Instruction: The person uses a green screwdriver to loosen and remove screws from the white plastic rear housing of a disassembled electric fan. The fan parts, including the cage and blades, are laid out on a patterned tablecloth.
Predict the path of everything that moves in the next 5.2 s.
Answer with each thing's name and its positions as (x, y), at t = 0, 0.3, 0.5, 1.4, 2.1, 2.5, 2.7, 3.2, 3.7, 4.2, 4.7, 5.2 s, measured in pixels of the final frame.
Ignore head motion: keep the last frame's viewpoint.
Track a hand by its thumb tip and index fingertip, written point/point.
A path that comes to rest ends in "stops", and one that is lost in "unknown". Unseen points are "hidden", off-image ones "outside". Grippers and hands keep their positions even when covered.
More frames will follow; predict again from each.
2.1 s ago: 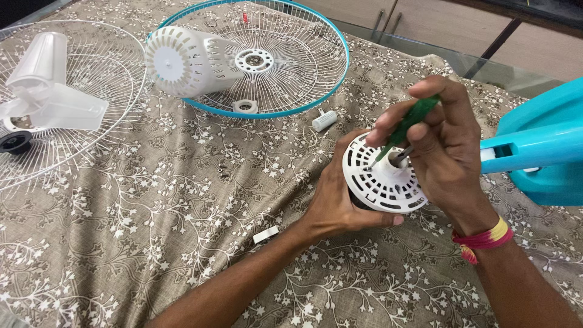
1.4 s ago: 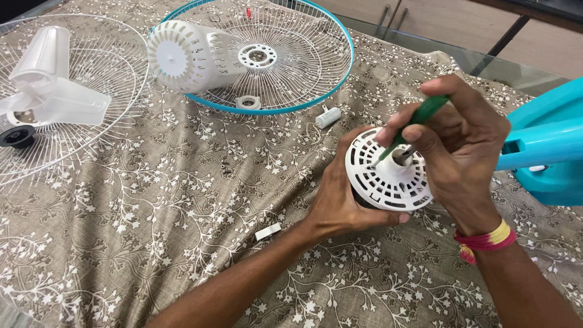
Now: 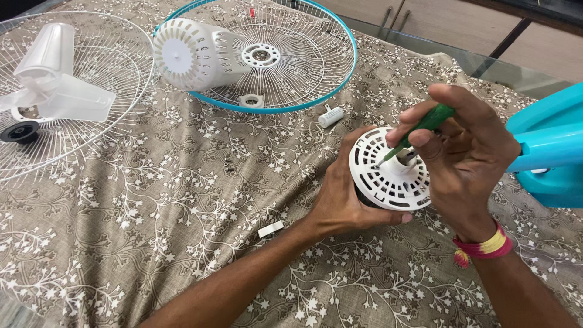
green screwdriver: (414, 134) (416, 136) (398, 149) (279, 188) (232, 167) (246, 181) (274, 188) (426, 193) (483, 173) (455, 186) (447, 192) (435, 198)
white fan motor housing on teal stand: (393, 169) (393, 170) (391, 172) (402, 171) (406, 172) (407, 172) (402, 173) (399, 169) (396, 172) stops
small metal screw: hidden hidden hidden hidden hidden hidden hidden hidden (421, 182) (409, 187) hidden hidden
left hand: (406, 218)/(373, 129) (407, 219)/(373, 128) (405, 218)/(376, 128) (365, 217)/(373, 168) (351, 202)/(364, 172) (356, 198)/(369, 174) (357, 192)/(373, 173) (394, 211)/(387, 161) (400, 214)/(387, 147) (402, 215)/(386, 148) (396, 214)/(382, 148) (403, 215)/(381, 139)
right hand: (415, 134)/(435, 92) (428, 131)/(430, 97) (401, 139)/(406, 116) (272, 192)/(268, 178) (245, 159)/(240, 161) (220, 188)/(203, 185) (230, 203)/(221, 193) (373, 185)/(368, 167) (427, 187)/(426, 177) (422, 196)/(410, 180) (441, 195)/(411, 175) (448, 207)/(417, 179)

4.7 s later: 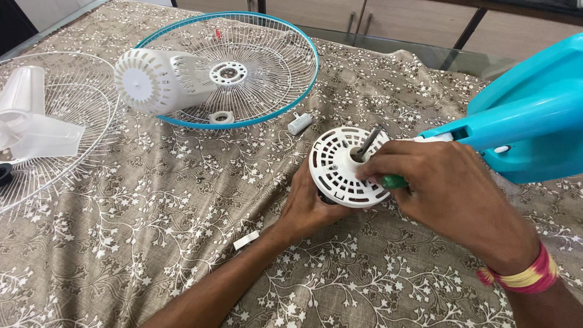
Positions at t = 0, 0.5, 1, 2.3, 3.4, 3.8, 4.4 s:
green screwdriver: (394, 182) (386, 190) (384, 186) (389, 188) (395, 181) (394, 183) (380, 187)
left hand: (358, 210)/(340, 149) (364, 210)/(337, 140) (362, 205)/(316, 125) (361, 203)/(320, 130) stops
right hand: (390, 186)/(359, 171) (399, 196)/(368, 174) (375, 188)/(365, 168) (385, 190)/(357, 173) (383, 189)/(363, 170) (380, 189)/(362, 173) (359, 188)/(359, 169)

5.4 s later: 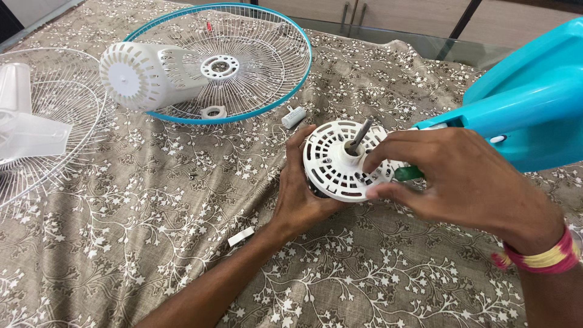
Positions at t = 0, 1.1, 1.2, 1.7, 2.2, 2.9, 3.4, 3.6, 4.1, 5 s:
green screwdriver: (408, 173) (393, 170) (394, 170) (394, 173) (392, 173) (401, 163) (390, 170) (386, 173) (388, 172) (381, 180)
right hand: (369, 201)/(370, 170) (362, 180)/(361, 169) (362, 183)/(362, 169) (360, 184)/(356, 170) (373, 178)/(353, 165) (361, 175)/(351, 161) (378, 175)/(360, 167) (376, 174)/(362, 164) (374, 177)/(360, 165) (357, 179)/(365, 171)

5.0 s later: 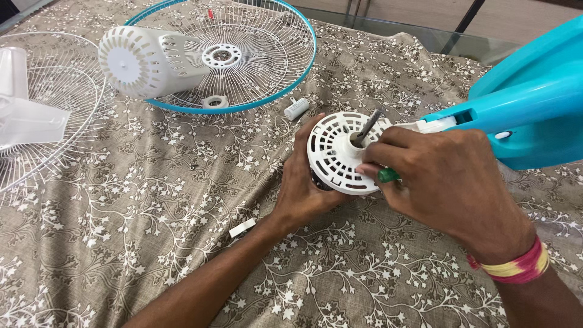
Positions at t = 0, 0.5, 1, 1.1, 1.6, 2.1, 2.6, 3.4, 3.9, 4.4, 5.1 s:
green screwdriver: (389, 175) (400, 170) (428, 137) (433, 114) (421, 114) (407, 115) (405, 116) (403, 116) (399, 122) (400, 127) (399, 121)
left hand: (357, 186)/(323, 113) (357, 185)/(320, 110) (356, 188)/(320, 113) (353, 187)/(320, 113) (358, 184)/(327, 116) (357, 179)/(336, 138) (355, 180)/(331, 130) (356, 180)/(334, 134) (355, 178)/(329, 129) (355, 180)/(330, 132) (356, 182)/(331, 134)
right hand: (364, 173)/(373, 165) (373, 171)/(368, 159) (377, 152)/(393, 138) (422, 122)/(405, 103) (440, 96)/(436, 67) (422, 98)/(423, 74) (417, 100)/(419, 76) (413, 103)/(425, 69) (394, 120)/(406, 78) (404, 114)/(414, 76) (409, 118)/(411, 70)

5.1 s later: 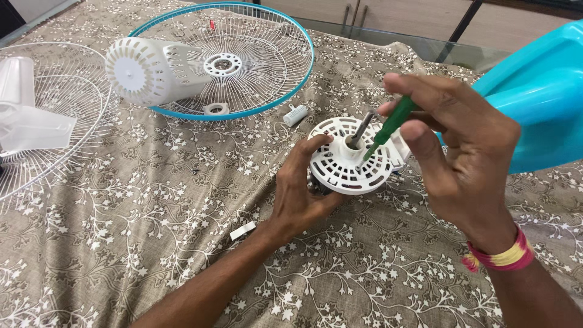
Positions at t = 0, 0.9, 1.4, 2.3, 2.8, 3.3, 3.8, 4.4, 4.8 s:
green screwdriver: (390, 128) (386, 137) (389, 136) (388, 137) (381, 138) (389, 140) (391, 142) (393, 147) (386, 142)
right hand: (399, 124)/(399, 80) (383, 127)/(396, 96) (410, 120)/(390, 88) (387, 123)/(400, 83) (394, 130)/(385, 92) (382, 131)/(402, 102) (399, 125)/(400, 93) (400, 123)/(412, 103) (399, 128)/(391, 106)

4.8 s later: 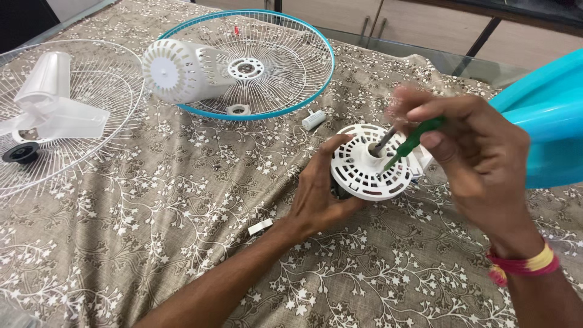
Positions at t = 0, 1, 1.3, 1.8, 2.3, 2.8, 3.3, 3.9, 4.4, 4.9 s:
green screwdriver: (411, 144) (412, 150) (414, 149) (417, 143) (415, 142) (410, 147) (423, 129) (420, 130) (418, 133) (411, 136)
left hand: (369, 190)/(346, 137) (367, 196)/(352, 146) (365, 196)/(353, 148) (375, 197)/(356, 144) (376, 207)/(365, 144) (367, 197)/(367, 141) (364, 195)/(367, 140) (369, 195)/(370, 139) stops
right hand: (424, 132)/(418, 111) (406, 144)/(411, 117) (407, 148)/(417, 105) (425, 136)/(421, 101) (420, 134)/(417, 98) (417, 145)/(411, 129) (425, 126)/(434, 76) (420, 129)/(425, 83) (419, 132)/(423, 85) (413, 137)/(416, 89)

